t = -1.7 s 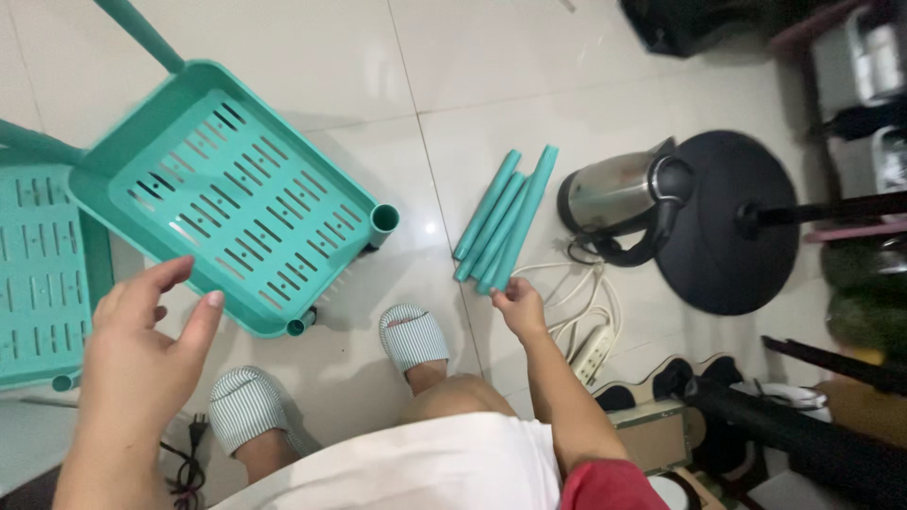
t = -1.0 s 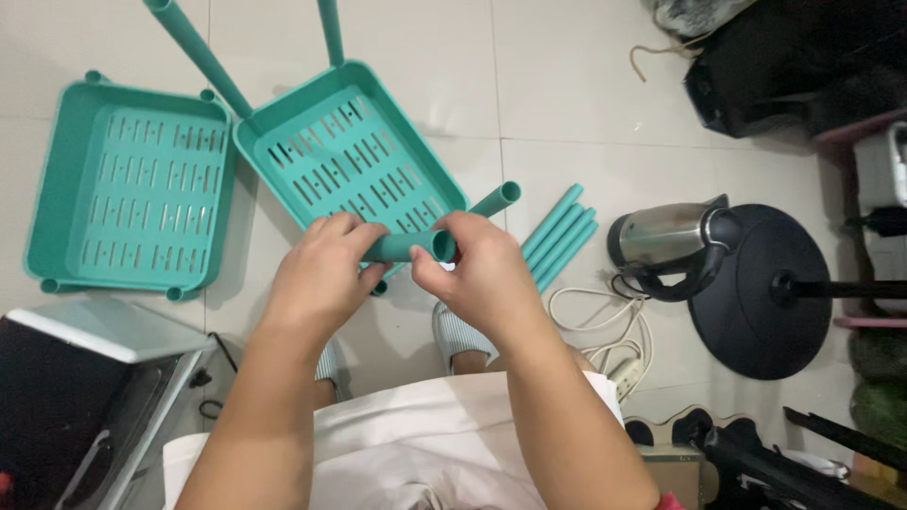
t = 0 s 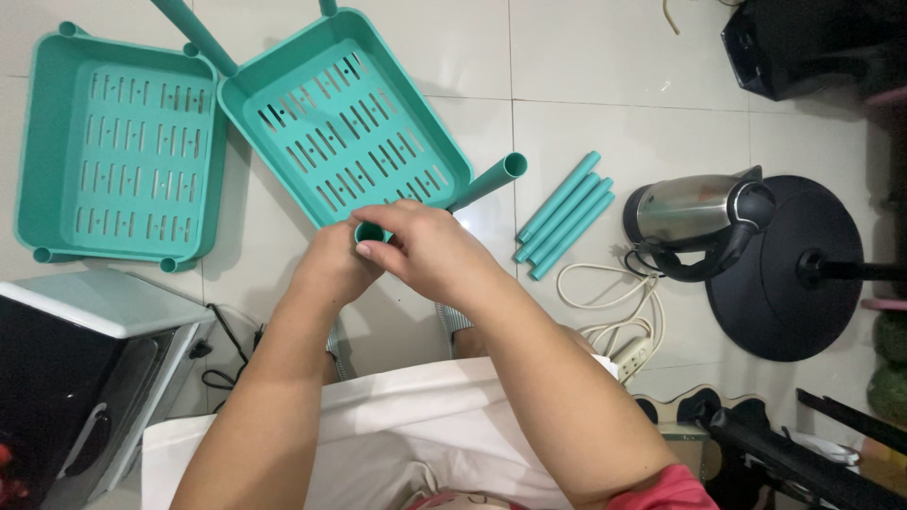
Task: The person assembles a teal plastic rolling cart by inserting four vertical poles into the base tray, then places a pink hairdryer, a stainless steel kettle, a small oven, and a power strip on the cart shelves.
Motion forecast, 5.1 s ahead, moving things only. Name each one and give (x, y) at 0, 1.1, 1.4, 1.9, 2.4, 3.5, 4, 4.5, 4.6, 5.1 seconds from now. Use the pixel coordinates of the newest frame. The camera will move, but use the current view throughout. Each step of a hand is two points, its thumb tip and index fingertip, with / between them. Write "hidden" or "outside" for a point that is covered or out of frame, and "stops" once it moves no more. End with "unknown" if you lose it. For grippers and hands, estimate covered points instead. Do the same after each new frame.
teal wheeled cart base tray: (344, 130) (344, 130) (344, 130) (327, 111) (302, 154) (306, 208) (257, 194) (291, 172) (323, 166) (340, 165)
teal plastic pole: (370, 237) (374, 259) (373, 262) (335, 185) (113, 119) (117, 84) (295, 99) (338, 130) (261, 96) (36, 63)
left hand: (393, 252)/(388, 233) (394, 274)/(389, 255) (390, 277)/(387, 266) (361, 201)/(331, 188) (120, 95)/(118, 87) (186, 94)/(193, 115) (364, 150)/(346, 149) (381, 181)/(361, 167) (340, 167)/(319, 161) (120, 93)/(113, 78)
right hand: (364, 250)/(355, 217) (369, 277)/(373, 254) (367, 282)/(372, 262) (419, 265)/(438, 236) (377, 266)/(403, 259) (332, 269)/(368, 293) (415, 180)/(423, 147) (510, 135)/(528, 94) (494, 181)/(515, 132) (448, 158)/(473, 98)

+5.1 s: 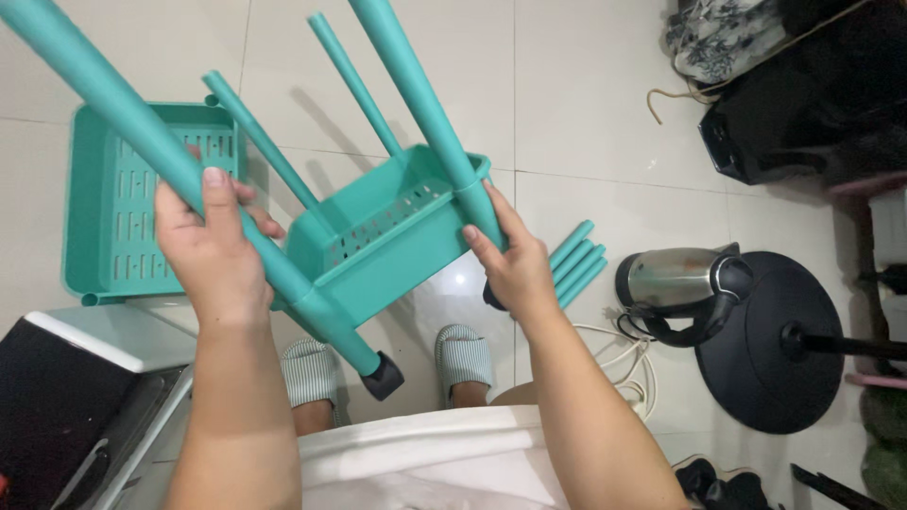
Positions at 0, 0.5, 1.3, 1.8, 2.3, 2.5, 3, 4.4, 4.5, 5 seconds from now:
teal wheeled cart base tray: (383, 234) (358, 244) (336, 259) (341, 256) (391, 276) (402, 247) (377, 201) (412, 170) (406, 170) (394, 179)
teal plastic pole: (153, 144) (127, 141) (36, 294) (25, 318) (254, 355) (286, 266) (366, 287) (532, 234) (527, 233) (523, 238)
left hand: (212, 169)/(205, 156) (224, 174)/(142, 150) (252, 135)/(265, 169) (274, 148)/(277, 158) (468, 308)/(465, 282) (436, 328)/(424, 297) (386, 309)/(384, 268) (284, 208)/(203, 160) (290, 210)/(203, 157) (275, 218)/(187, 167)
right hand: (466, 229)/(489, 182) (423, 255)/(445, 205) (379, 308)/(381, 261) (402, 293)/(402, 244) (450, 226)/(473, 190) (497, 203)/(511, 184) (485, 198)/(497, 183) (540, 214)/(558, 205) (535, 210)/(544, 205) (531, 229)/(536, 221)

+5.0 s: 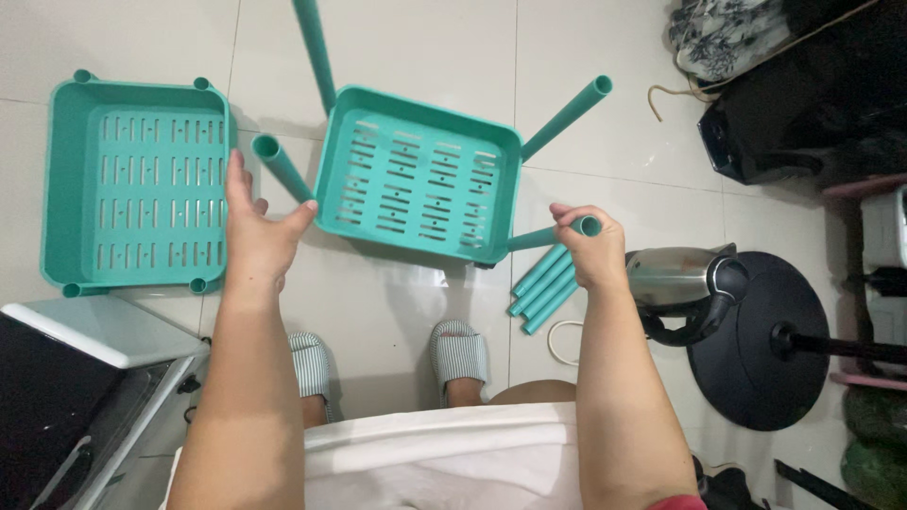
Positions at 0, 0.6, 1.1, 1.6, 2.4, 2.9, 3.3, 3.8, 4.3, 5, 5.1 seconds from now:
teal wheeled cart base tray: (418, 177) (413, 193) (422, 210) stops
teal plastic pole: (548, 237) (552, 239) (598, 239) (598, 239) (598, 239) (598, 239) (598, 239) (598, 239) (598, 239) (545, 270) (548, 270)
teal slotted shelf tray: (139, 184) (139, 184) (139, 184) (137, 94) (188, 49) (212, 6) (497, 11) (855, 311) (654, 243) (612, 242) (583, 225)
left hand: (314, 209)/(233, 157) (289, 231)/(263, 196) (257, 265)/(257, 253) (252, 290)/(249, 270) (241, 236)/(237, 243) (146, 149)/(133, 159) (171, 231)/(156, 230) (343, 316)/(347, 305) (381, 292)/(382, 284) (339, 276)/(348, 273) (323, 274)/(329, 271)
right hand: (556, 228)/(562, 221) (560, 243)/(564, 217) (522, 213)/(533, 179) (514, 224)/(519, 194) (505, 242)/(506, 212) (518, 215)/(524, 187) (596, 221)/(585, 169) (601, 287)/(551, 224) (591, 261)/(610, 229) (517, 281)/(525, 254) (518, 280)/(529, 251)

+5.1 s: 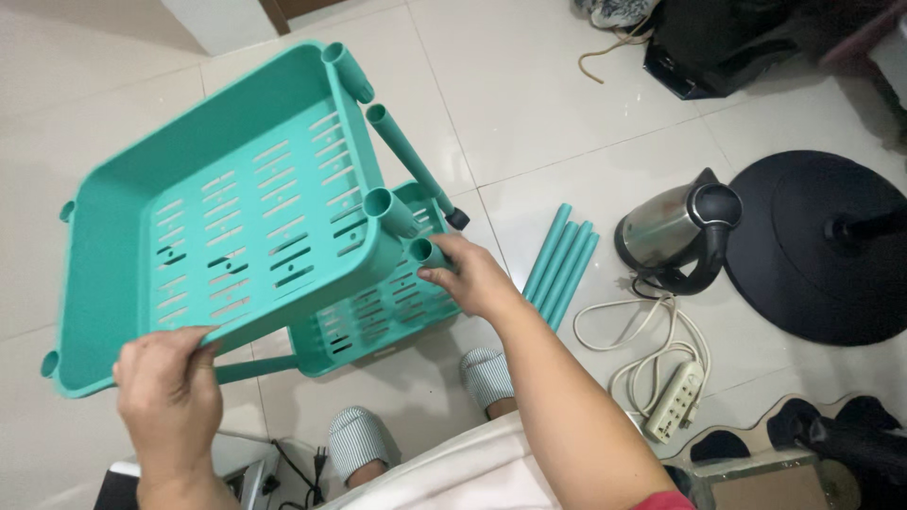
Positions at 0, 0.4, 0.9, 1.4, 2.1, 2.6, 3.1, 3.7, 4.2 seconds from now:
teal wheeled cart base tray: (376, 315) (376, 315) (376, 315) (376, 315) (376, 315) (387, 282) (395, 291) (383, 282) hidden
teal plastic pole: (429, 255) (427, 266) (427, 281) (423, 284) (415, 293) (394, 370) (392, 380) (392, 372) hidden
teal slotted shelf tray: (227, 220) (228, 232) (234, 249) (233, 250) (229, 254) (204, 302) (207, 304) (219, 301) (169, 313)
left hand: (212, 344)/(207, 340) (218, 353)/(218, 349) (229, 359)/(239, 350) (270, 358)/(254, 333) (376, 331)/(373, 328) (323, 410)/(307, 333) (393, 257)/(383, 215) (394, 250)/(382, 213) (33, 427)/(34, 413)
right hand: (419, 275)/(422, 244) (406, 281)/(407, 256) (421, 302)/(415, 272) (429, 299)/(415, 270) (418, 308)/(403, 281) (409, 282)/(399, 229) (392, 269)/(394, 242) (392, 267)/(397, 242) (299, 457)/(274, 409)

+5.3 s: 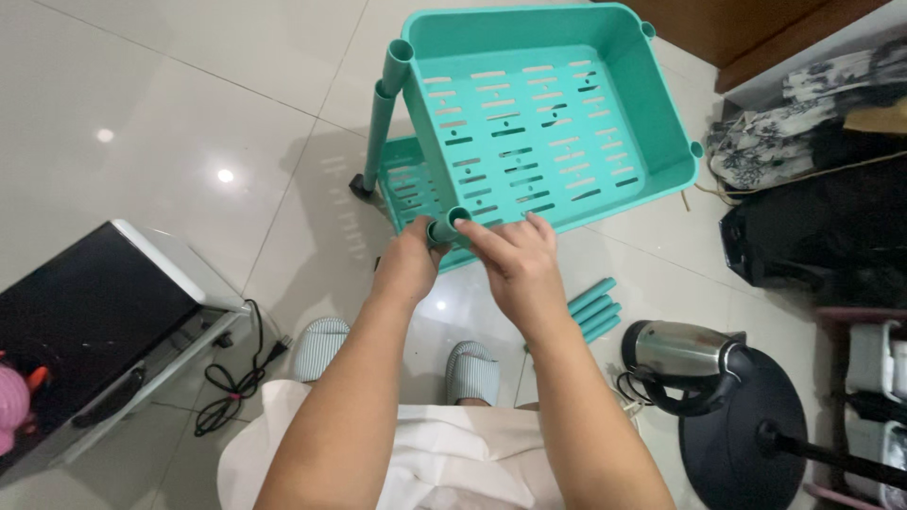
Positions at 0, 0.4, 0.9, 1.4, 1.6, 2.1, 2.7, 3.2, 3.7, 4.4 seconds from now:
teal wheeled cart base tray: (407, 191) (413, 185) (463, 236) (470, 256) (466, 256) (444, 196) (484, 259) (476, 218) (451, 214) (504, 256)
teal slotted shelf tray: (546, 120) (553, 125) (574, 137) (579, 153) (574, 152) (567, 151) (576, 147) (571, 132) (554, 132) (527, 132)
left hand: (447, 244)/(435, 226) (446, 248)/(438, 231) (415, 220)/(392, 181) (462, 252)/(448, 220) (464, 255)/(446, 224) (466, 249)/(445, 228) (455, 244)/(439, 230) (512, 297)/(498, 250) (487, 272)/(483, 252) (325, 220)/(325, 179)
right hand: (474, 247)/(460, 225) (471, 262)/(458, 238) (588, 292)/(571, 277) (473, 235)/(475, 200) (470, 235)/(471, 212) (465, 233)/(468, 207) (507, 257)/(516, 223) (536, 272)/(536, 237) (499, 262)/(506, 233) (649, 240)/(673, 212)

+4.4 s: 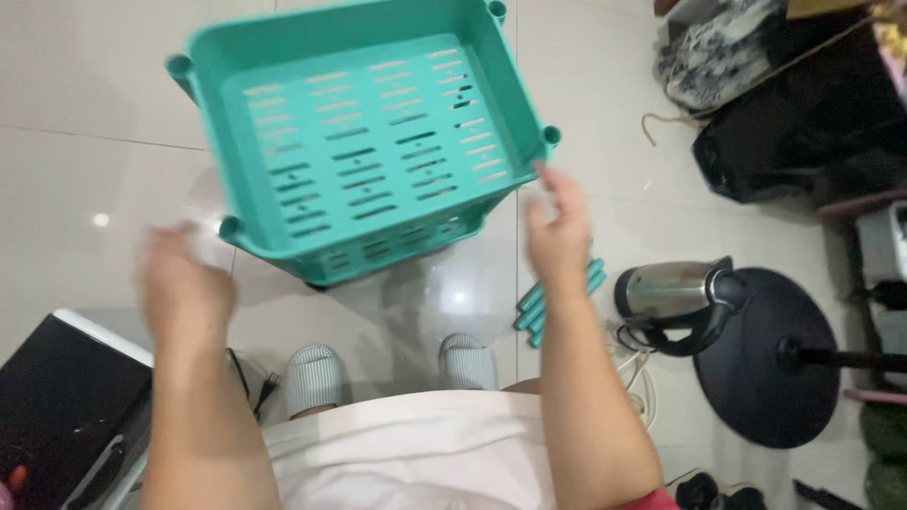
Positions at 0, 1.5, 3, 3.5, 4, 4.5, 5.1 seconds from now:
teal wheeled cart base tray: (390, 252) (442, 217) (423, 272) (405, 275) (385, 278) (363, 281) (413, 283)
teal slotted shelf tray: (368, 125) (308, 148) (293, 170) (299, 165) (350, 157) (374, 166) (378, 155)
left hand: (199, 266)/(188, 226) (443, 231)/(434, 199) (466, 162)/(461, 128) (497, 227)/(485, 178) (565, 317)/(537, 276) (399, 255)/(425, 251) (412, 285)/(398, 253)
right hand: (528, 196)/(540, 162) (419, 299)/(423, 295) (436, 233)/(433, 204) (456, 219)/(467, 185) (374, 326)/(375, 286) (453, 299)/(451, 292) (451, 281)/(447, 266)

